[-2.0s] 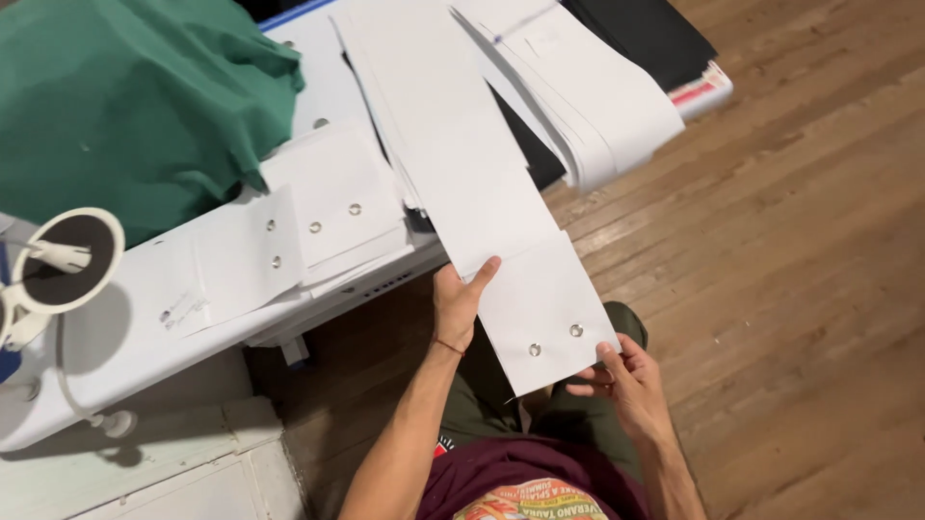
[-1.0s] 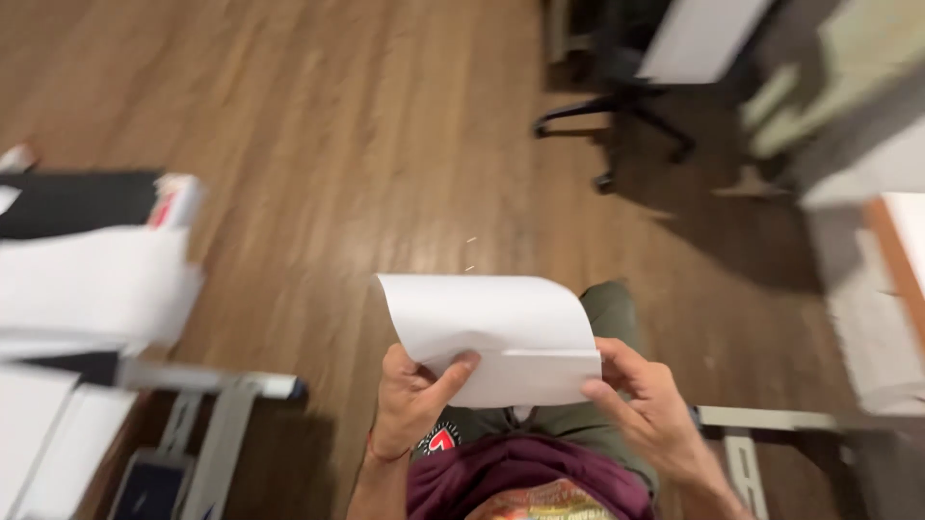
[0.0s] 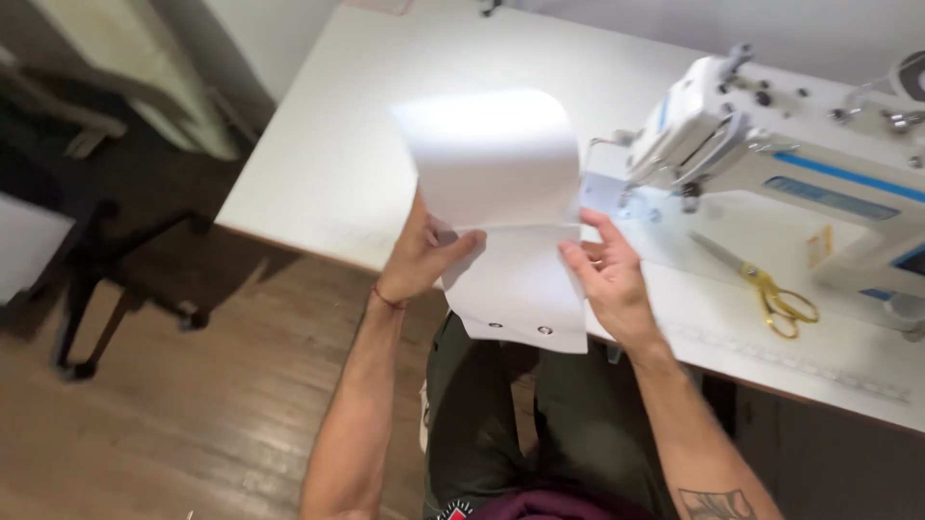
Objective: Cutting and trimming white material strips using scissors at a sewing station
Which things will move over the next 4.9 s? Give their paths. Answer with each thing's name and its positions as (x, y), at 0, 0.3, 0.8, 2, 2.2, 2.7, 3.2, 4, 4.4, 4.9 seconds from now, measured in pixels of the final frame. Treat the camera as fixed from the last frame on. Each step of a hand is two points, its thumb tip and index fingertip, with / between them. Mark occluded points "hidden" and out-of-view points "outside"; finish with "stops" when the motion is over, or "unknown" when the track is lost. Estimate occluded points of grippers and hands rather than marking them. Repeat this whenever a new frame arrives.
white fabric strip with two metal eyelets: (506, 220) (542, 203) (552, 192) (568, 186) (577, 180) (584, 168) (582, 167) (579, 165) (580, 164) (575, 172)
left hand: (481, 244)/(447, 168) (521, 212)/(496, 111) (529, 194)/(541, 141) (581, 251)/(594, 206) (589, 243)/(599, 200) (587, 229)/(607, 188) (587, 234)/(596, 189) (586, 231)/(597, 186) (588, 231)/(597, 186) (602, 264)/(618, 198)
right hand: (568, 248)/(568, 218) (590, 277)/(614, 226) (605, 326)/(613, 291) (614, 320)/(606, 321) (621, 309)/(614, 311) (625, 293)/(608, 296) (619, 294)/(607, 296) (618, 289)/(604, 293) (613, 293)/(603, 294) (691, 257)/(698, 246)

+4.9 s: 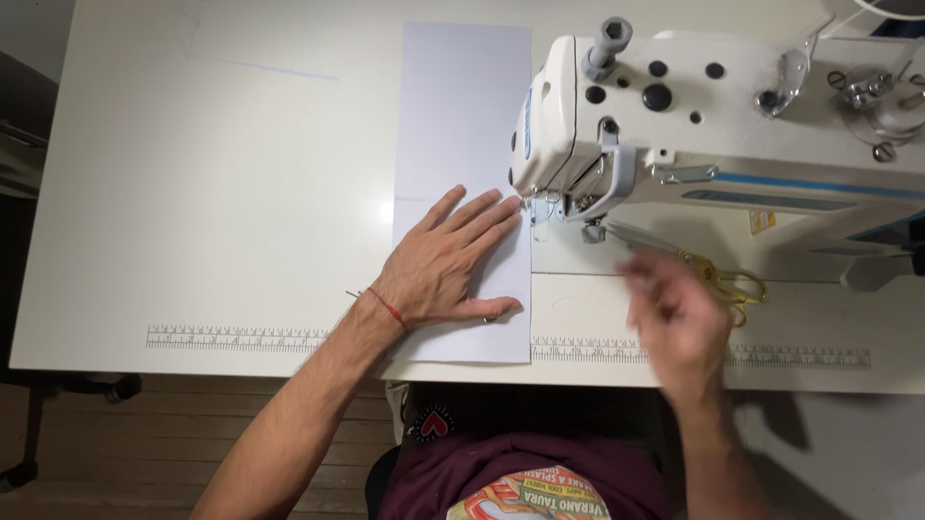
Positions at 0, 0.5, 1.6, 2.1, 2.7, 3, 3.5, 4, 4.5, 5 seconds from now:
white fabric strip with two metal eyelets: (462, 195) (469, 199) (465, 199) (466, 198) (465, 191) (465, 181) (467, 165) (472, 146) (473, 130) (472, 116)
left hand: (519, 309)/(523, 216) (524, 328)/(524, 217) (520, 335)/(521, 215) (519, 330)/(521, 212) (518, 321)/(519, 204) (519, 316)/(519, 195) (520, 302)/(518, 186) (522, 281)/(516, 166) (530, 255)/(527, 146) (521, 248)/(535, 167)
right hand: (620, 286)/(627, 267) (604, 219)/(608, 204) (817, 312)/(825, 286) (799, 312)/(859, 292) (524, 386)/(524, 347) (524, 376)/(526, 342) (527, 357)/(525, 321) (529, 339)/(529, 302) (533, 316)/(527, 284) (533, 296)/(525, 264)

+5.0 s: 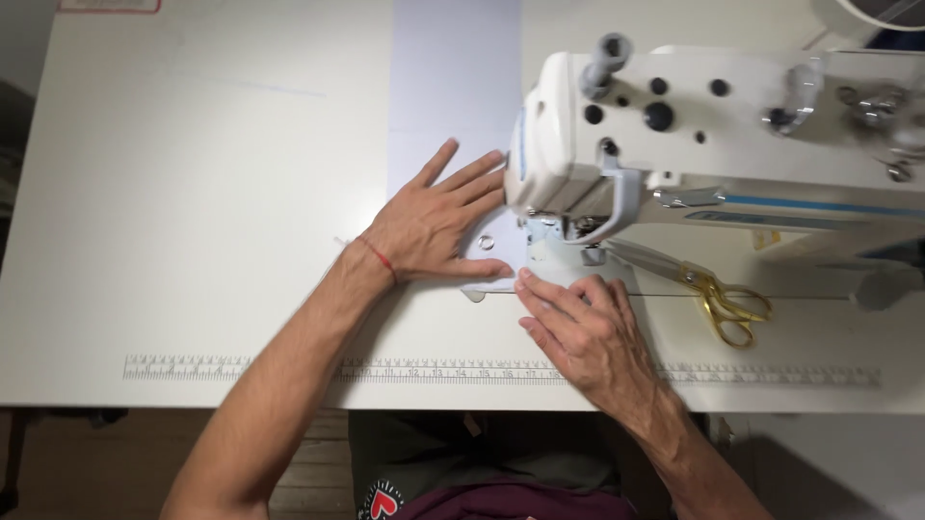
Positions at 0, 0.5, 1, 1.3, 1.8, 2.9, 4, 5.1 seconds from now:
white fabric strip with two metal eyelets: (455, 137) (457, 116) (460, 102) (460, 92) (459, 78) (452, 109) (384, 264) (325, 264)
gold-handled scissors: (698, 280) (698, 280) (698, 280) (698, 280) (698, 280) (698, 295) (696, 315) (627, 369)
left hand: (510, 271)/(522, 187) (513, 270)/(524, 170) (505, 255)/(524, 137) (504, 246)/(520, 139) (499, 230)/(507, 136) (505, 227)/(512, 139) (524, 328)/(481, 237) (461, 314)/(465, 213)
right hand: (522, 322)/(514, 288) (525, 303)/(516, 273) (694, 308)/(708, 282) (788, 315)/(845, 283) (785, 315)/(863, 287) (729, 355)/(735, 319) (724, 365)/(733, 320) (639, 442)/(637, 387)

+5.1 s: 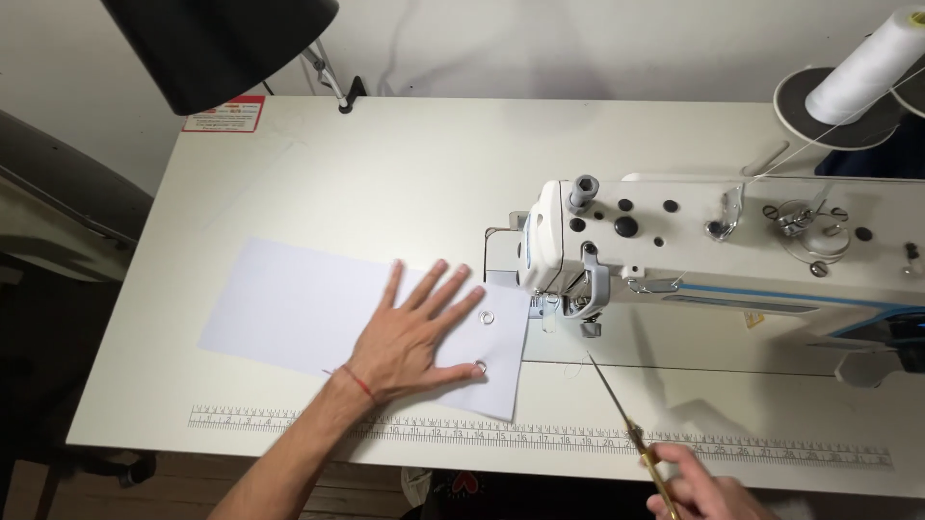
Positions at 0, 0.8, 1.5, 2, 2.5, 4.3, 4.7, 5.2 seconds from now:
white fabric strip with two metal eyelets: (370, 326) (272, 368) (269, 367) (266, 373) (266, 373) (266, 373) (349, 466) (432, 500)
gold-handled scissors: (637, 438) (491, 395) (446, 350) (314, 384) (285, 374) (641, 396) (704, 366) (709, 357)
left hand: (481, 376)/(485, 287) (376, 398)/(351, 291) (301, 319)/(301, 286) (286, 293)/(288, 294) (277, 289)/(267, 278) (293, 368)/(302, 321) (409, 497)/(394, 417) (484, 465)/(458, 409)
right hand: (653, 514)/(650, 458) (515, 415)/(501, 444) (465, 380)/(446, 398) (344, 377)/(330, 428) (332, 365)/(301, 420) (690, 444)/(679, 400) (721, 414)/(727, 375) outside

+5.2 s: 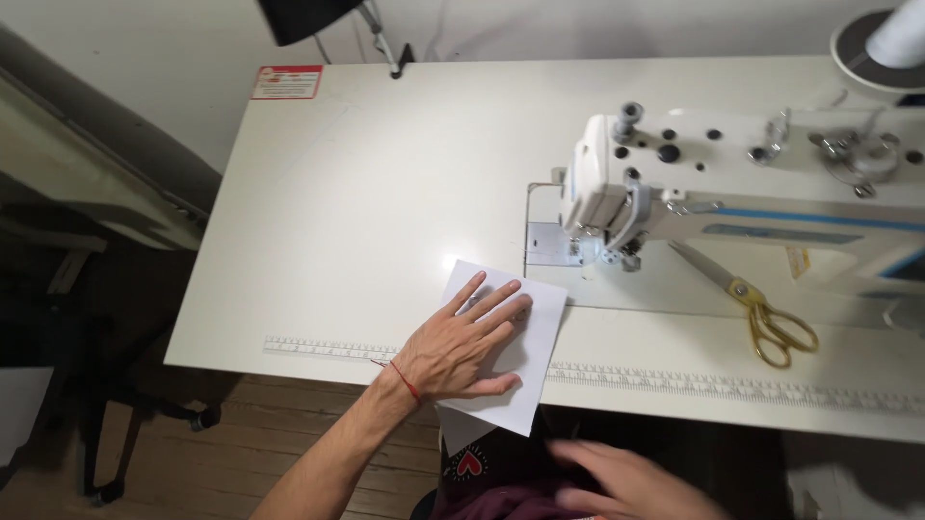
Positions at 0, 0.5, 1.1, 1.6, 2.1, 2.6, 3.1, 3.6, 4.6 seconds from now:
white fabric strip with two metal eyelets: (474, 409) (509, 419) (514, 386) (513, 372) (510, 367) (505, 375) (507, 378) (508, 380) (511, 355)
left hand: (522, 382)/(497, 336) (554, 401)/(558, 301) (559, 370)/(570, 272) (558, 356)/(571, 260) (554, 356)/(570, 258) (552, 362)/(567, 264) (551, 367)/(570, 264) (553, 371)/(570, 267) (552, 349)/(563, 241)
right hand: (563, 486)/(556, 445) (558, 471)/(582, 473) (562, 442)/(566, 392) (554, 432)/(567, 379) (586, 406)/(586, 364) (629, 253)/(627, 255) (823, 329)/(861, 304) (836, 338)/(856, 311) (566, 400)/(568, 366)

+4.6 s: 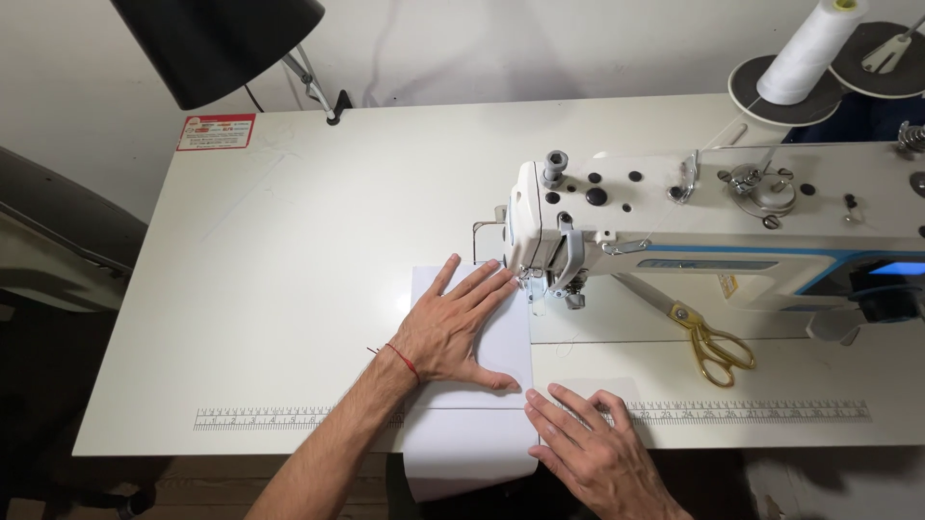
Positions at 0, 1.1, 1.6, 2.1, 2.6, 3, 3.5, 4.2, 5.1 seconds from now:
white fabric strip with two metal eyelets: (470, 403) (469, 362) (471, 354) (472, 336) (472, 326) (473, 320) (475, 308) (469, 306) (469, 319)
gold-handled scissors: (688, 319) (688, 319) (688, 319) (688, 319) (688, 319) (688, 319) (688, 319) (687, 320) (719, 370)
left hand: (512, 391)/(514, 280) (514, 348)/(512, 251) (512, 351)/(506, 261) (512, 330)/(518, 247) (511, 313)/(517, 237) (510, 300)/(521, 220) (510, 284)/(519, 206) (447, 183)/(434, 161) (418, 219)/(404, 212)
right hand: (530, 444)/(528, 408) (514, 409)/(529, 366) (516, 404)/(528, 353) (519, 432)/(522, 388) (604, 408)/(616, 366) (748, 361)/(794, 328) (744, 355)/(793, 329) (706, 375)/(713, 347) (740, 420)/(763, 383)

